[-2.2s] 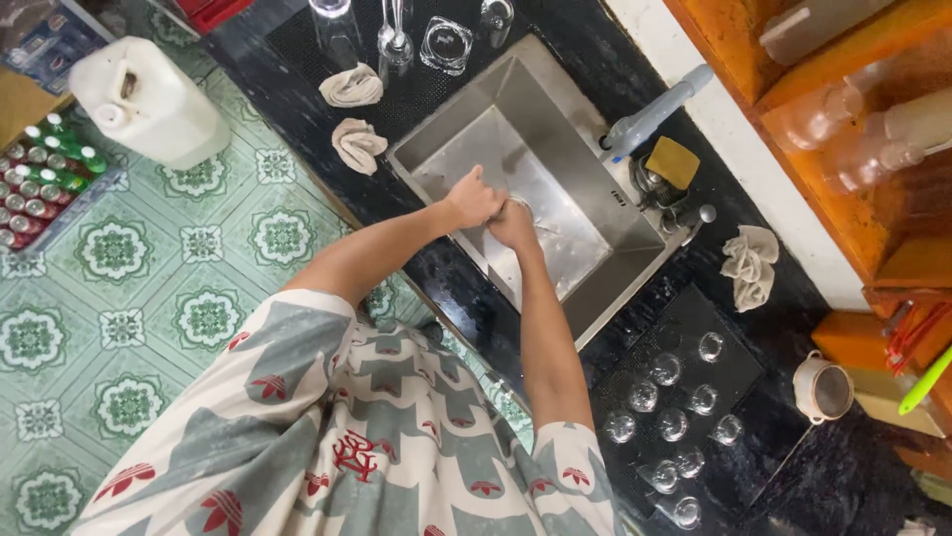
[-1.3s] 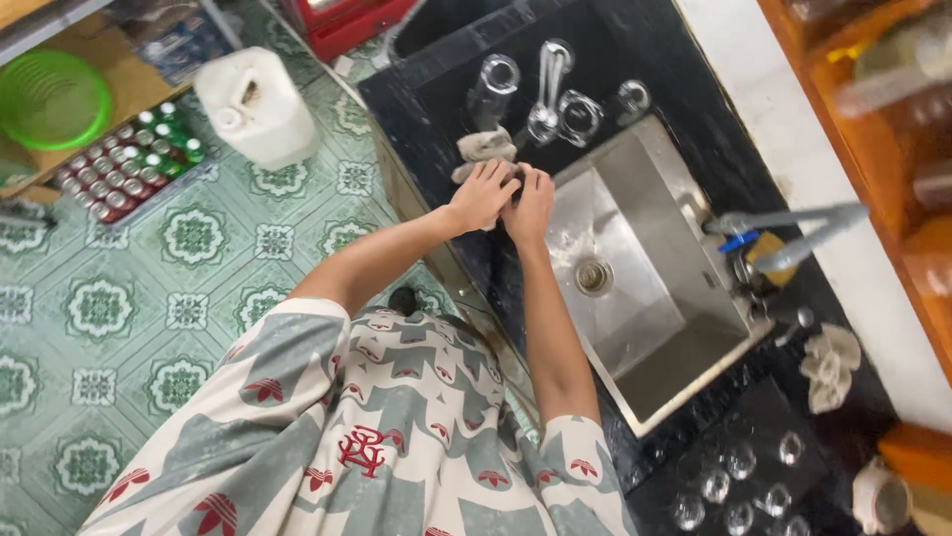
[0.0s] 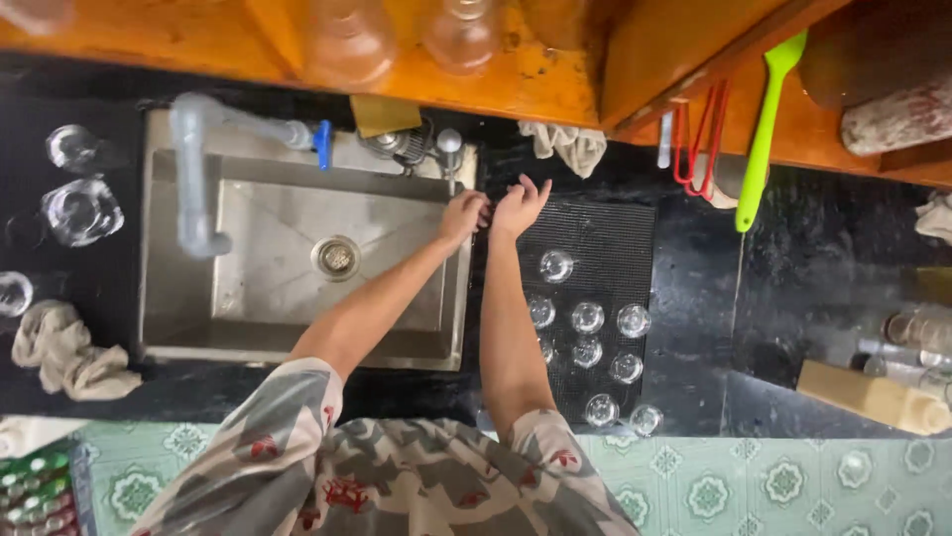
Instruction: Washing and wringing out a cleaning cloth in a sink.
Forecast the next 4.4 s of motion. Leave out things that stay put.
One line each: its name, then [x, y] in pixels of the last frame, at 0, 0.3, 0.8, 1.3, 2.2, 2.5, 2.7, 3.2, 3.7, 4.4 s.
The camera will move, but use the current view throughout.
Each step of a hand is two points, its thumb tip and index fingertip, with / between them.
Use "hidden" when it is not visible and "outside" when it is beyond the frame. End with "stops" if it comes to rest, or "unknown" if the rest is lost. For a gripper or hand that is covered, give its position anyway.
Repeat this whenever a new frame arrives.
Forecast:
off-white cleaning cloth: [543, 138] [543, 138] [520, 150] [481, 188] [277, 245] [268, 235] [275, 219] [274, 223] [261, 223] [257, 231]
blue tap handle: [323, 144] [323, 144] [323, 144] [323, 144] [323, 144] [317, 149] [306, 149] [303, 140] stops
left hand: [481, 203]/[485, 209] [482, 208]/[489, 215] [473, 212]/[479, 220] [455, 213]/[472, 229] [288, 229]/[285, 214] [283, 223]/[282, 204] [287, 216]/[288, 196] [293, 218]/[294, 195] [284, 220]/[284, 196] [280, 219]/[277, 196]
right hand: [519, 190]/[533, 180] [522, 166]/[552, 152] [498, 160]/[529, 154] [471, 219]/[478, 225] [326, 195]/[331, 182] [328, 169]/[340, 149] [317, 169]/[321, 146] [315, 159]/[313, 134] [319, 158]/[323, 142] [318, 162]/[329, 160]

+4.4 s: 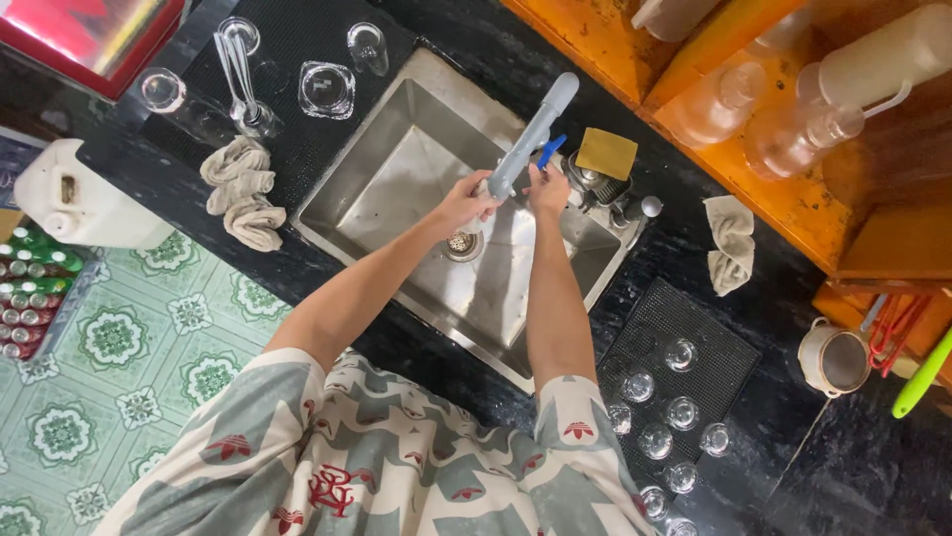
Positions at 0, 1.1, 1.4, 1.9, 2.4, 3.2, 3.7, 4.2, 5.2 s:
off-white cleaning cloth: [482, 201] [465, 222] [483, 217] [509, 219] [492, 210] [506, 232] [514, 226] [504, 230] [468, 240]
blue tap handle: [550, 150] [559, 169] [559, 169] [559, 169] [559, 169] [572, 174] [578, 173] [555, 163] [555, 163]
left hand: [500, 201]/[503, 179] [455, 238]/[460, 203] [486, 229]/[485, 209] [512, 221]/[522, 198] [491, 207]/[507, 188] [513, 199]/[524, 211] [517, 213]/[523, 203] [500, 231]/[508, 208] [468, 255]/[457, 251]
right hand: [529, 165]/[534, 167] [476, 227]/[484, 214] [483, 220]/[493, 208] [487, 241]/[500, 217] [474, 236]/[478, 217] [574, 167]/[581, 167] [575, 178]/[577, 187] [480, 241]/[497, 217] [480, 239]/[478, 231]

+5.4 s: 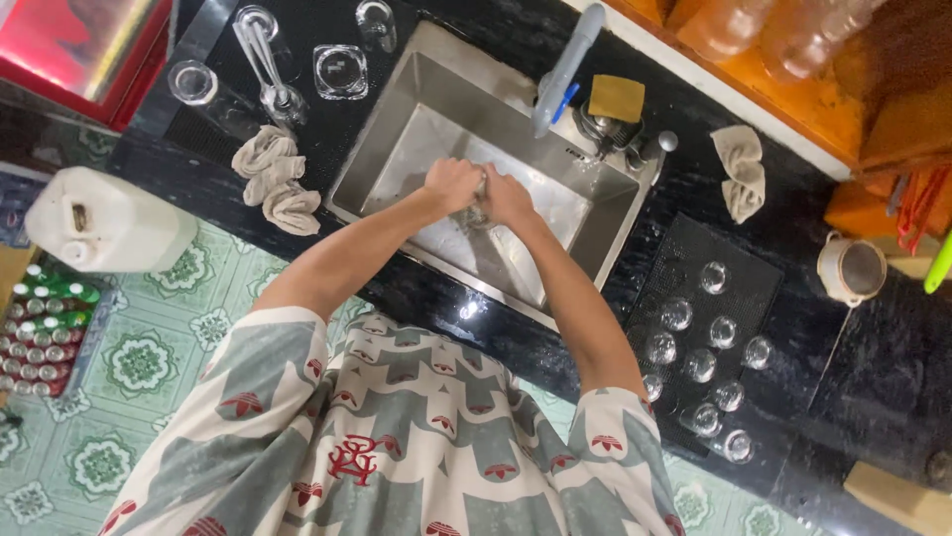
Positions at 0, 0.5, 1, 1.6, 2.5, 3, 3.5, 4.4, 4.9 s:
off-white cleaning cloth: [480, 194] [460, 176] [470, 200] [466, 181] [469, 209] [457, 193] [460, 201] [268, 191] [262, 204]
left hand: [469, 193]/[470, 183] [456, 187]/[455, 185] [476, 218]/[456, 209] [459, 183]/[458, 162] [472, 222]/[449, 210] [446, 204]/[445, 184] [458, 203]/[456, 177] [318, 195]/[311, 158] [485, 224]/[499, 194]
right hand: [482, 197]/[480, 170] [473, 207]/[475, 155] [472, 190]/[457, 165] [461, 188]/[454, 159] [471, 212]/[452, 179] [467, 199]/[454, 167] [453, 209]/[453, 191] [322, 205]/[323, 159] [481, 206]/[487, 192]

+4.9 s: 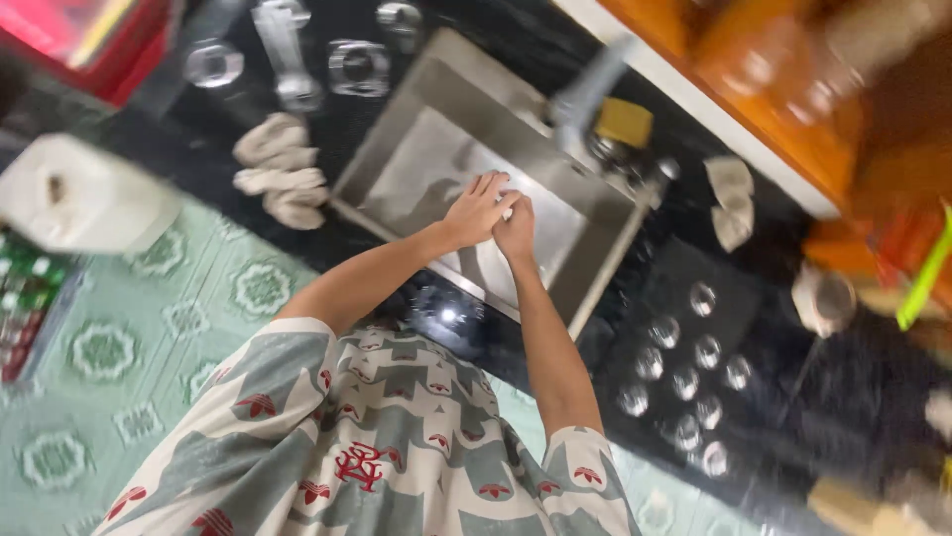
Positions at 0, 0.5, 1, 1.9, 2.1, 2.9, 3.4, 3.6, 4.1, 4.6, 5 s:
beige cleaning cloth: [730, 201] [730, 201] [730, 201] [690, 198] [662, 200] [501, 185] [513, 162] [516, 161] [512, 181] [518, 178] [507, 162]
left hand: [499, 223]/[517, 196] [632, 258]/[641, 252] [644, 226]/[640, 233] [596, 228]/[593, 235] [586, 208]/[583, 223] [510, 181]/[494, 176] [520, 180]/[509, 168] [518, 180]/[506, 167] [523, 165]/[514, 178] [527, 191]/[527, 152] [513, 148]/[518, 169]
right hand: [495, 205]/[503, 193] [682, 237]/[692, 237] [680, 217]/[697, 220] [651, 224]/[643, 227] [612, 218]/[604, 221] [555, 160]/[573, 153] [555, 153]/[567, 131] [555, 161]/[571, 133] [550, 152]/[574, 139] [560, 155]/[564, 151] [516, 179]/[528, 158]

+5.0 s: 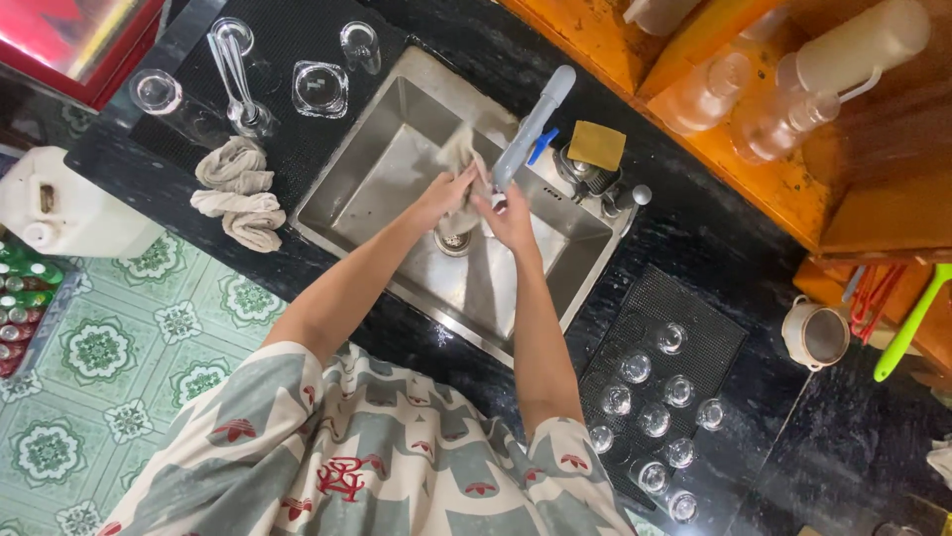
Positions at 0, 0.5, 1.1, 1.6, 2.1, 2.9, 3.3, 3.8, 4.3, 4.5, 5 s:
beige cleaning cloth: [463, 182] [492, 186] [485, 182] [473, 212] [473, 183] [470, 206] [474, 211] [479, 193] [457, 217] [462, 207] [496, 208]
left hand: [475, 166]/[482, 186] [476, 192]/[484, 186] [475, 154]/[480, 156] [470, 170]/[475, 169] [472, 166]/[503, 180] [473, 189]/[488, 157] [480, 189]/[505, 157] [452, 173]/[470, 142] [453, 189]/[454, 187] [440, 172]/[444, 174] [488, 215]/[486, 192]
right hand: [475, 198]/[488, 176] [504, 182]/[510, 164] [488, 201]/[500, 202] [493, 191]/[501, 187] [450, 217]/[465, 194] [470, 217]/[479, 206] [479, 227]/[500, 201] [512, 198]/[515, 178] [472, 225]/[473, 204] [482, 217]/[485, 194] [503, 190]/[501, 190]

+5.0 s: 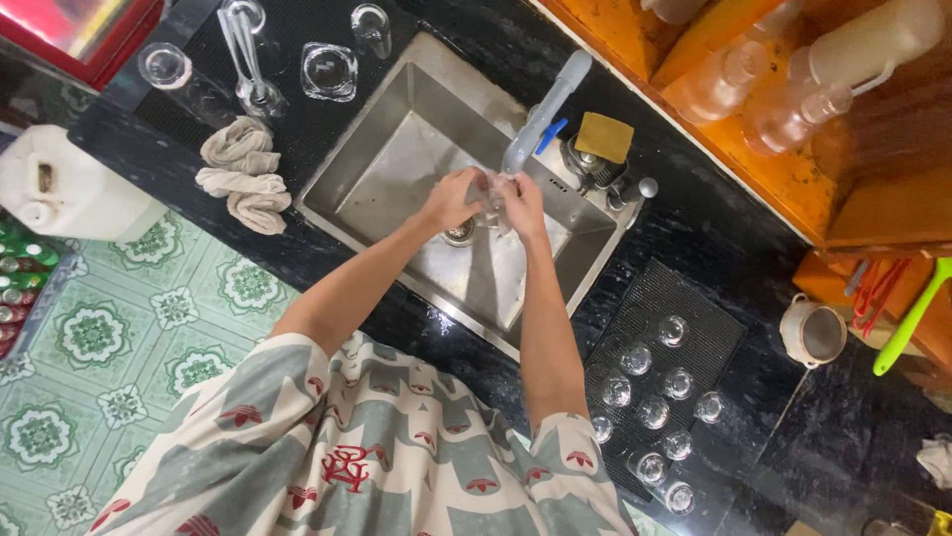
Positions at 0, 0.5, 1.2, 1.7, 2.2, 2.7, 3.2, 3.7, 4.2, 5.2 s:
beige cleaning cloth: [492, 198] [488, 205] [495, 215] [485, 185] [464, 182] [457, 189] [477, 192] [501, 183] [485, 196] [478, 194]
left hand: [484, 205]/[482, 182] [471, 184]/[476, 182] [482, 204]/[482, 191] [485, 188]/[475, 180] [458, 151]/[462, 159] [447, 152]/[442, 167] [466, 172]/[465, 180] [500, 150]/[502, 155] [503, 175]/[495, 176] [483, 180]/[477, 177]
right hand: [499, 180]/[497, 180] [498, 184]/[499, 171] [501, 187]/[500, 172] [494, 189]/[493, 182] [486, 176]/[482, 179] [477, 169]/[483, 174] [515, 169]/[513, 174] [535, 169]/[535, 167] [532, 143]/[547, 144] [521, 160]/[541, 155]

